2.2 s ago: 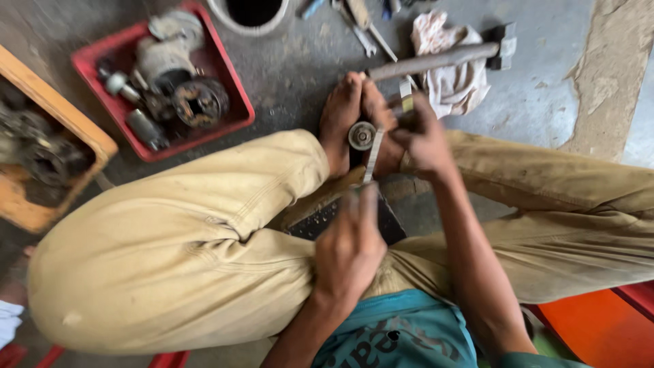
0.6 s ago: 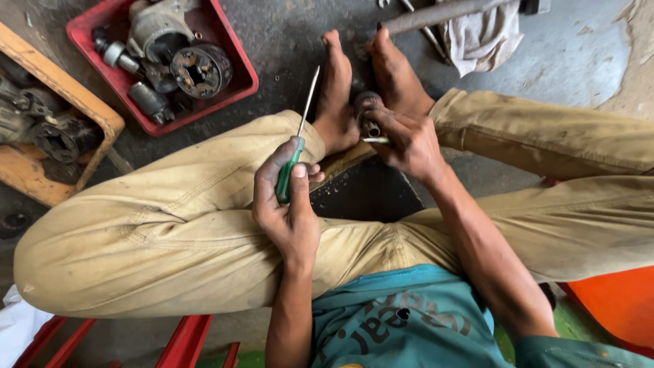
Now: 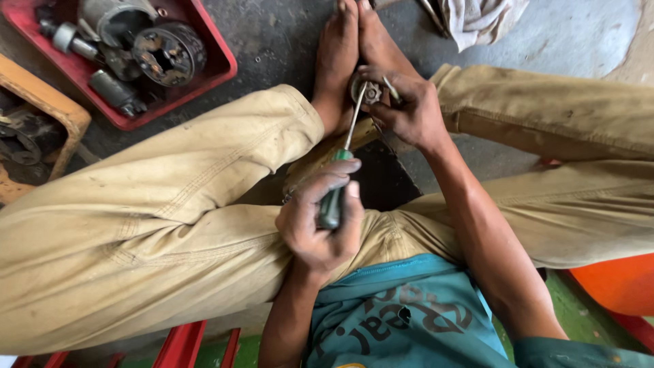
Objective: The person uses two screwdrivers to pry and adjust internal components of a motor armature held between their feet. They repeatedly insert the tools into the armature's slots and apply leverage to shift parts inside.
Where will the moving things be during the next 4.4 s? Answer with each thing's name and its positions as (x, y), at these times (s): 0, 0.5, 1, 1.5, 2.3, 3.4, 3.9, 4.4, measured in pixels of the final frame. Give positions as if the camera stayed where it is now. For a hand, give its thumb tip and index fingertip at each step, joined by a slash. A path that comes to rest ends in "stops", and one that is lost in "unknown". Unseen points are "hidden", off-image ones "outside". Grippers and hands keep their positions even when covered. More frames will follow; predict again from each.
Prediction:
green-handled screwdriver: (343, 154) (362, 178) (364, 177) (366, 174) (366, 176) (368, 169) (372, 159) (368, 166)
small yellow screwdriver: (394, 93) (396, 93) (388, 98) (394, 97) (391, 96) (391, 98) (387, 98) (376, 104)
motor armature: (367, 89) (366, 92) (362, 100) stops
left hand: (351, 186)/(340, 172) (388, 213)/(380, 205) (384, 212)/(377, 203) (395, 211)/(378, 200) (399, 217)/(377, 204) (401, 207)/(376, 193) (391, 170)/(386, 149) (395, 172)/(400, 161)
right hand: (358, 100)/(354, 57) (358, 105)/(354, 70) (356, 116)/(346, 85) (358, 111)/(354, 89) (358, 114)/(353, 88) (358, 114)/(353, 91) (361, 115)/(355, 80) (344, 109)/(349, 67)

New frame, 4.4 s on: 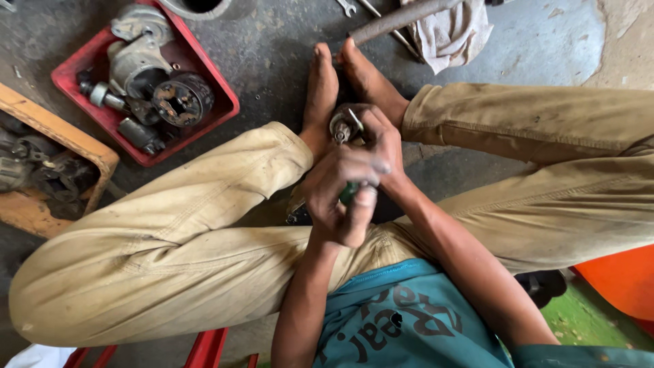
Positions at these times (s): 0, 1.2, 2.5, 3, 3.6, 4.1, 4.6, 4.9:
green-handled screwdriver: (347, 180) (349, 166) hidden hidden (363, 171) (367, 171) (370, 166) (371, 175)
small yellow screwdriver: (361, 127) (362, 116) hidden hidden hidden (447, 155) (418, 157) (400, 157)
motor armature: (346, 125) (352, 122) (355, 100) (349, 106) (351, 119) stops
left hand: (369, 184)/(376, 174) (370, 183)/(368, 192) (395, 65)/(372, 89) (378, 78)/(370, 96) (395, 202)/(378, 216) (423, 201)/(394, 222) (425, 193)/(401, 218) (417, 212)/(394, 230)
right hand: (332, 133)/(333, 97) (332, 131)/(328, 88) (341, 98)/(341, 39) (334, 106)/(319, 45) (360, 123)/(362, 89) (435, 175)/(434, 149) (420, 182)/(421, 146) (407, 167)/(406, 148)

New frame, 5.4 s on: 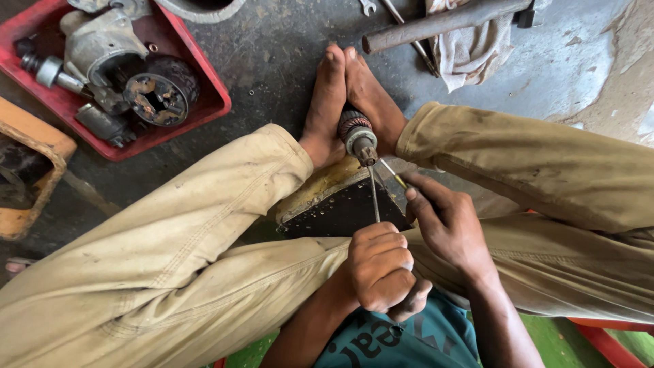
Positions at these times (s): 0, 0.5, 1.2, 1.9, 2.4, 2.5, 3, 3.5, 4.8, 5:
small yellow screwdriver: (401, 182) (397, 181) (393, 183) (392, 176) (389, 172) (389, 172) (390, 171) (389, 171) (377, 175) (415, 173)
left hand: (427, 275)/(392, 281) (427, 280)/(384, 285) (432, 284)/(388, 285) (435, 294)/(385, 289) (428, 301)/(381, 291) (426, 299)/(380, 291) (426, 302)/(378, 292) (424, 296)/(379, 292) (439, 295)/(385, 294) (446, 292)/(391, 290)
right hand: (410, 191)/(405, 173) (406, 195)/(403, 176) (400, 194)/(401, 177) (398, 210)/(393, 172) (400, 197)/(389, 169) (401, 197)/(388, 170) (401, 195)/(389, 168) (401, 194)/(390, 169) (392, 186)/(381, 166) (418, 179)/(406, 157)

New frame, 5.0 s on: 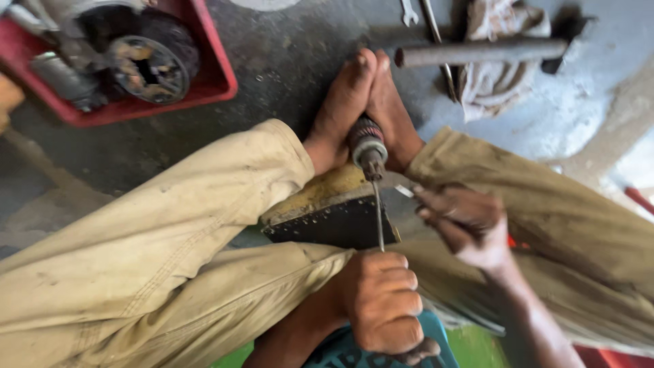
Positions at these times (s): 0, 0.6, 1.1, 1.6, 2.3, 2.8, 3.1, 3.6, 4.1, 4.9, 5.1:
green-handled screwdriver: (382, 248) (381, 245) (390, 245) (387, 237) (388, 231) (378, 229) stops
small yellow screwdriver: (418, 198) (411, 199) (411, 199) (404, 183) (405, 182) (401, 179) (400, 180) (404, 181) (407, 181) (452, 172) (411, 158)
left hand: (443, 336)/(385, 322) (443, 336)/(391, 318) (445, 337)/(407, 319) (434, 330)/(401, 308) (443, 323)/(407, 308) (436, 326)/(396, 307) (441, 328)/(401, 310) (444, 333)/(400, 312) (449, 338)/(404, 314) (432, 322)/(397, 307) (419, 317)/(394, 300)
right hand: (419, 205)/(412, 181) (418, 218)/(418, 190) (411, 219)/(414, 199) (417, 197)/(433, 205) (409, 190)/(414, 192) (405, 192)/(410, 195) (404, 194)/(408, 194) (408, 196)/(411, 195) (413, 196)/(414, 194) (419, 183)/(428, 170) (386, 179)/(380, 136)

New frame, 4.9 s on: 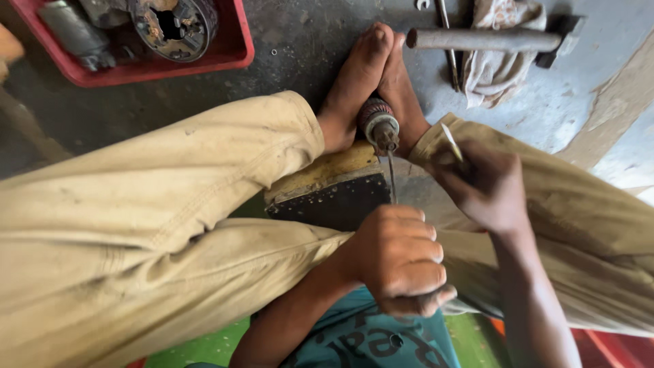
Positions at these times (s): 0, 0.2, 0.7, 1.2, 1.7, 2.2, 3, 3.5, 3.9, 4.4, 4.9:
green-handled screwdriver: (394, 203) (392, 202) (389, 209) (384, 212) (366, 196) (369, 186) (378, 219) (379, 229) stops
small yellow screwdriver: (457, 153) (421, 134) (395, 138) (421, 152) (471, 193) (502, 192) (387, 197) (386, 206) (390, 206) (387, 204) (393, 197)
left hand: (446, 289)/(410, 277) (431, 287)/(406, 272) (422, 297)/(393, 273) (409, 274)/(396, 270) (363, 222)/(361, 193) (375, 226)/(363, 209) (388, 233)/(383, 211) (390, 252)/(380, 230) (387, 251)/(380, 225) (384, 250)/(381, 228) (384, 244)/(379, 228)
right hand: (424, 165)/(434, 152) (395, 156)/(393, 110) (376, 151)/(380, 112) (407, 177)/(421, 145) (444, 197)/(454, 176) (476, 189)/(479, 171) (382, 207)/(387, 186) (387, 221)/(378, 212) (393, 215)/(378, 210) (391, 216)/(374, 212) (395, 204)/(375, 195)

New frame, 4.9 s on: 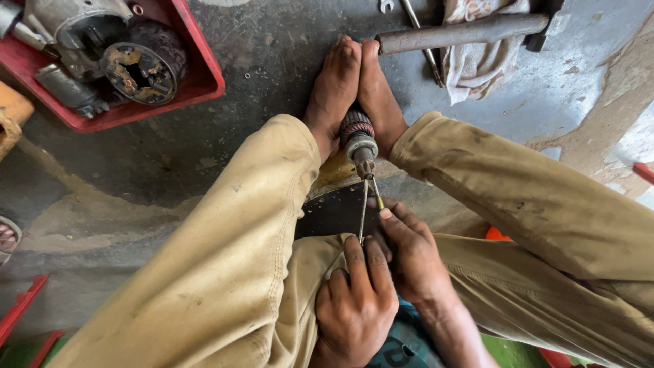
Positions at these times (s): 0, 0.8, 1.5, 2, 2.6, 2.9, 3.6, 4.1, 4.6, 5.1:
small yellow screwdriver: (380, 202) (387, 198) (384, 191) (383, 192) (386, 191) (386, 191) (378, 188) (405, 203) (394, 205) (395, 201)
left hand: (367, 253)/(362, 238) (370, 253)/(374, 270) (370, 249)/(370, 279) (365, 252)/(368, 279) (369, 245)/(372, 278) (369, 249)/(372, 281) (360, 244)/(363, 279) (366, 248)/(368, 281) (369, 252)/(371, 285) (375, 255)/(373, 283)
right hand: (382, 209)/(363, 201) (390, 199)/(385, 213) (390, 194)/(379, 206) (390, 195)/(379, 206) (393, 194)/(390, 212) (393, 194)/(391, 213) (388, 193)/(382, 209) (405, 225)/(409, 193) (397, 222)/(399, 198) (395, 223)/(402, 198)

